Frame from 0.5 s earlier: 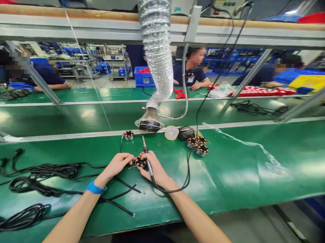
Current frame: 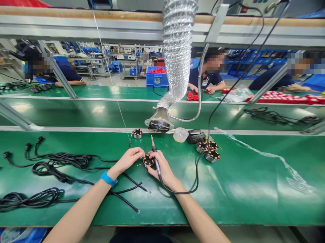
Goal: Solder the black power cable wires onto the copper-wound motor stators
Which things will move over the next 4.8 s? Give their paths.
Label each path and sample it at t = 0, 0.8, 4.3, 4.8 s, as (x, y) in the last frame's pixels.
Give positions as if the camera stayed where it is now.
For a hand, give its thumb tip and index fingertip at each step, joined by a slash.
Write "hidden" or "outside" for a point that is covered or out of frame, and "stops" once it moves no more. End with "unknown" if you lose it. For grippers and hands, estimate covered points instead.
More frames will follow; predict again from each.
gray soldering iron: (157, 163) (157, 162) (155, 163) (165, 161)
left hand: (145, 153)/(144, 158) (146, 158)/(147, 166) (143, 158)/(140, 160) (138, 155)/(137, 158)
right hand: (149, 167)/(149, 159) (148, 166)/(149, 159) (144, 158)/(147, 153) (156, 154)/(150, 156)

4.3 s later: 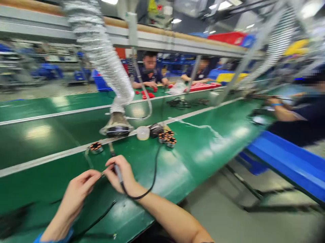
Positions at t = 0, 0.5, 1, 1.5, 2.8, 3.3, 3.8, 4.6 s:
gray soldering iron: (118, 172) (125, 165) (122, 168) (125, 166) (105, 175) (107, 176) (119, 172) (124, 169)
thin silver solder wire: hidden (24, 97) (26, 99) (26, 100) (35, 98) hidden hidden (26, 97)
left hand: (101, 174)/(100, 178) (96, 172)/(96, 177) (94, 172)/(95, 176) (94, 173)/(95, 175) (97, 173)/(98, 178) unknown
right hand: (103, 173)/(105, 166) (114, 163)/(108, 168) (111, 167)/(105, 172) (114, 163)/(108, 168) (101, 173)/(91, 165) (100, 181)/(94, 170) (108, 167)/(104, 165) (112, 165)/(107, 176)

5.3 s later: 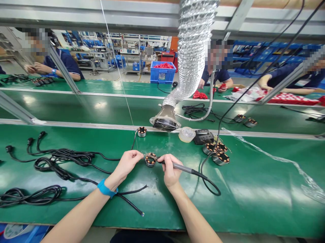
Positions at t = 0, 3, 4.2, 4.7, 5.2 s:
gray soldering iron: (175, 165) (153, 168) (172, 183) (172, 181) (177, 181)
right hand: (166, 155)/(158, 162) (147, 168)/(145, 157) (161, 172)/(156, 174) (162, 172)/(156, 172) (167, 171)/(161, 174)

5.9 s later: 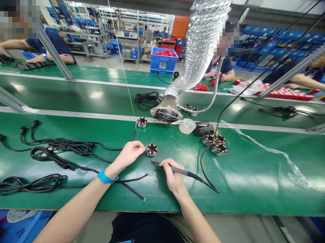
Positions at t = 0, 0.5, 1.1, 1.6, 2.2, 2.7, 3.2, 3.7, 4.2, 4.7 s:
gray soldering iron: (174, 169) (179, 169) (176, 173) (187, 174) (192, 154) (187, 149) (186, 145) (186, 143) (183, 140) (184, 138)
thin silver solder wire: (124, 74) (126, 77) (125, 79) stops
right hand: (165, 162)/(160, 168) (171, 163)/(166, 168) (166, 166)/(161, 171) (179, 167)/(173, 172) (185, 147)/(180, 151) (180, 144)/(176, 147) (179, 140)/(174, 143) (179, 137)/(175, 140) (177, 135)/(173, 137) (179, 132)/(175, 134)

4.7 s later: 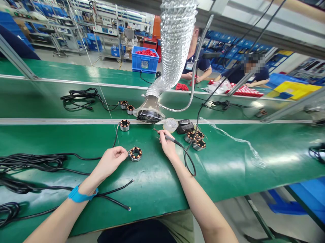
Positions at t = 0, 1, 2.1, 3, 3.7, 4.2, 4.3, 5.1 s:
gray soldering iron: (167, 137) (152, 133) (175, 144) (178, 144) (185, 145) stops
copper-wound motor stator: (135, 154) (135, 154) (135, 154) (135, 154) (135, 154) (135, 154) (135, 154) (129, 129)
thin silver solder wire: (98, 80) (94, 74) (96, 79) (98, 80) (73, 56) (80, 55) (79, 54) (98, 57)
left hand: (129, 154)/(127, 158) (128, 154)/(127, 157) (128, 154)/(127, 158) (128, 150)/(125, 154) (128, 154)/(124, 160) (134, 148)/(130, 151) (132, 147)/(129, 151) (133, 135)/(132, 124)
right hand: (162, 132)/(158, 134) (143, 128)/(141, 129) (170, 139)/(166, 141) (174, 139)/(169, 140) (179, 138)/(174, 139) stops

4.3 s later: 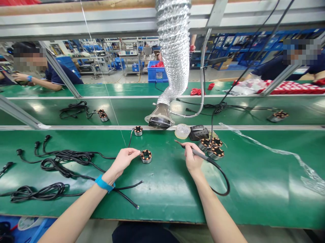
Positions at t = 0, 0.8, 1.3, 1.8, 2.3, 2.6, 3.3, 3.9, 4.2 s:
gray soldering iron: (194, 151) (195, 152) (192, 152) (198, 149) (197, 149) (159, 150) (149, 137) (140, 137) (140, 137)
copper-wound motor stator: (146, 157) (143, 135) (130, 112) (121, 112) stops
copper-wound motor stator: (138, 131) (136, 130) (126, 118) (118, 109) (108, 110) stops
bundled black power cable: (72, 157) (72, 157) (72, 157) (72, 157) (90, 146) (82, 150) (82, 139) (85, 104) (86, 114)
thin silver solder wire: (105, 81) (118, 80) (106, 93) (97, 89) (87, 85) (80, 82) hidden hidden (125, 95)
left hand: (142, 151)/(140, 155) (145, 140)/(144, 130) (133, 114)/(128, 110) (129, 116)/(123, 115) (100, 150)/(95, 139) (84, 155)/(86, 147) (85, 140)/(79, 141) (77, 101)/(76, 93) (103, 128)/(104, 130)
right hand: (187, 145)/(182, 145) (187, 144)/(182, 145) (184, 144)/(180, 144) (193, 140)/(189, 137) (192, 140)/(190, 137) (152, 147)/(148, 146) (142, 134)/(141, 135) (134, 134)/(131, 135) (134, 135)/(131, 136)

